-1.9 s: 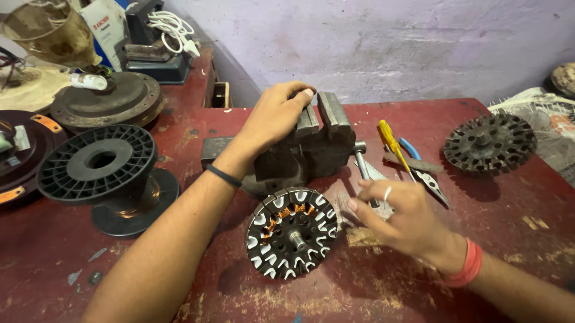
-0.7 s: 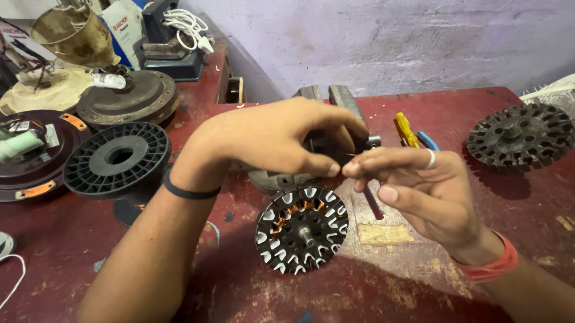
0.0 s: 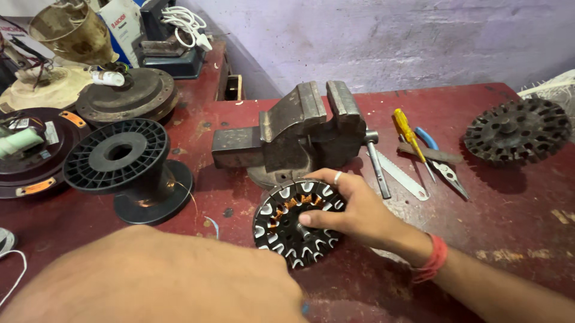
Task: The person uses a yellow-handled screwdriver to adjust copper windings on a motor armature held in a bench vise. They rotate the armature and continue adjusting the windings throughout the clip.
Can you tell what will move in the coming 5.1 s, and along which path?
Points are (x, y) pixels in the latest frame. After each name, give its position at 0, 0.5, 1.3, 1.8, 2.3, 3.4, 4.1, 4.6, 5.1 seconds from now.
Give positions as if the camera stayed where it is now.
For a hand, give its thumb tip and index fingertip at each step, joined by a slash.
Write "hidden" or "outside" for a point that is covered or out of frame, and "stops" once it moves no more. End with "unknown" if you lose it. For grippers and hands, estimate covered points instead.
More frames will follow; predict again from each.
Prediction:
motor armature with copper windings and white slot liners: (299, 224) (318, 207) (347, 154) (333, 142) (325, 135) (319, 130) stops
steel vise handle: (377, 168) (377, 168) (377, 168) hidden hidden (372, 165) (385, 112) (387, 167) (374, 165)
left hand: outside (282, 135)/(289, 123) (328, 186)/(327, 163) (328, 164)/(323, 145) (325, 159)/(320, 138) (321, 149)/(316, 131) stops
right hand: (303, 222)/(298, 190) (320, 212)/(325, 194) (346, 158)/(360, 139) (346, 147)/(361, 127) (351, 149)/(362, 131) (388, 203)/(368, 189) (383, 111)/(387, 94) (351, 99)/(343, 85) (363, 119)/(357, 117)

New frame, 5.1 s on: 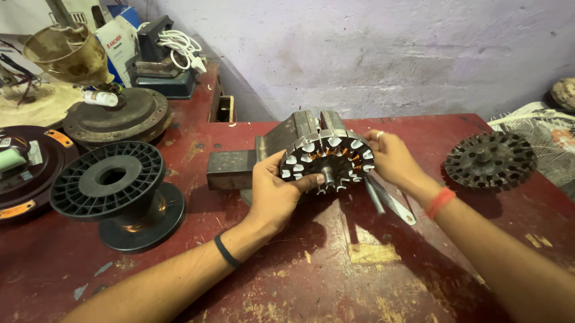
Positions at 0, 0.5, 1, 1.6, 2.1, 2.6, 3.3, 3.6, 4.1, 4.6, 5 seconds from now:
steel vise handle: (373, 193) (379, 203) (366, 121) (383, 195) (384, 207) (368, 118) (376, 187) (380, 206) (389, 170) (385, 194) (388, 196)
right hand: (361, 147)/(354, 145) (392, 244)/(383, 226) (368, 95)/(371, 88) (355, 137)/(356, 133) (401, 237)/(385, 218) (369, 103)/(383, 74) (352, 142)/(354, 131) (381, 179)/(375, 156) (388, 168)/(381, 154) (343, 132)/(341, 125) (351, 134)/(358, 129)

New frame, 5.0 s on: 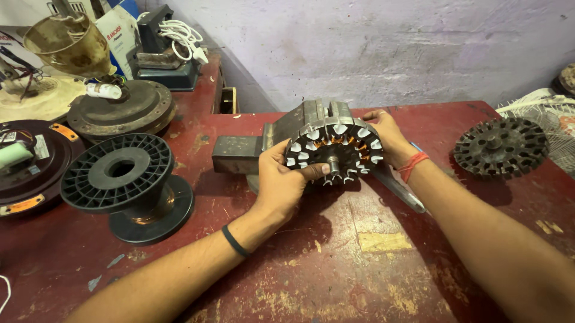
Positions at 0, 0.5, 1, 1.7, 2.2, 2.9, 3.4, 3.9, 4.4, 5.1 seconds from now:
motor armature with copper windings and white slot liners: (334, 152) (332, 154) (332, 155) (335, 153) (334, 150) (339, 172) (338, 156) (338, 152) (337, 152) (333, 153)
steel vise handle: (392, 184) (378, 175) (383, 199) (396, 164) (395, 157) (398, 148) (393, 139) (385, 125) (384, 176) (374, 185)
left hand: (329, 167)/(324, 146) (326, 169)/(323, 145) (327, 170)/(322, 148) (330, 168)/(325, 146) (329, 165)/(325, 144) (328, 180)/(324, 167) (332, 170)/(323, 151) (334, 164)/(326, 147) (332, 163)/(324, 145) (330, 165)/(321, 150)
right hand: (355, 122)/(362, 117) (356, 130)/(365, 122) (383, 159)/(377, 138) (397, 166)/(400, 138) (396, 165)/(385, 100) (375, 129)/(360, 116) (395, 132)/(385, 125) (385, 78)/(353, 87) (341, 102)/(336, 111) (376, 144)/(361, 141)

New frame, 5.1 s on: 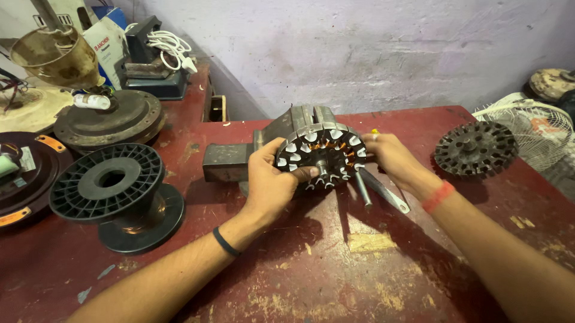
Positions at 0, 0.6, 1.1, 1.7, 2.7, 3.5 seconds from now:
steel vise handle: (362, 187) (363, 181) (344, 119) (372, 191) (381, 145) (378, 124)
right hand: (362, 147)/(348, 145) (371, 198)/(365, 196) (343, 108)/(341, 102) (357, 142)/(349, 138) (373, 128)/(363, 113) (356, 111)/(324, 109)

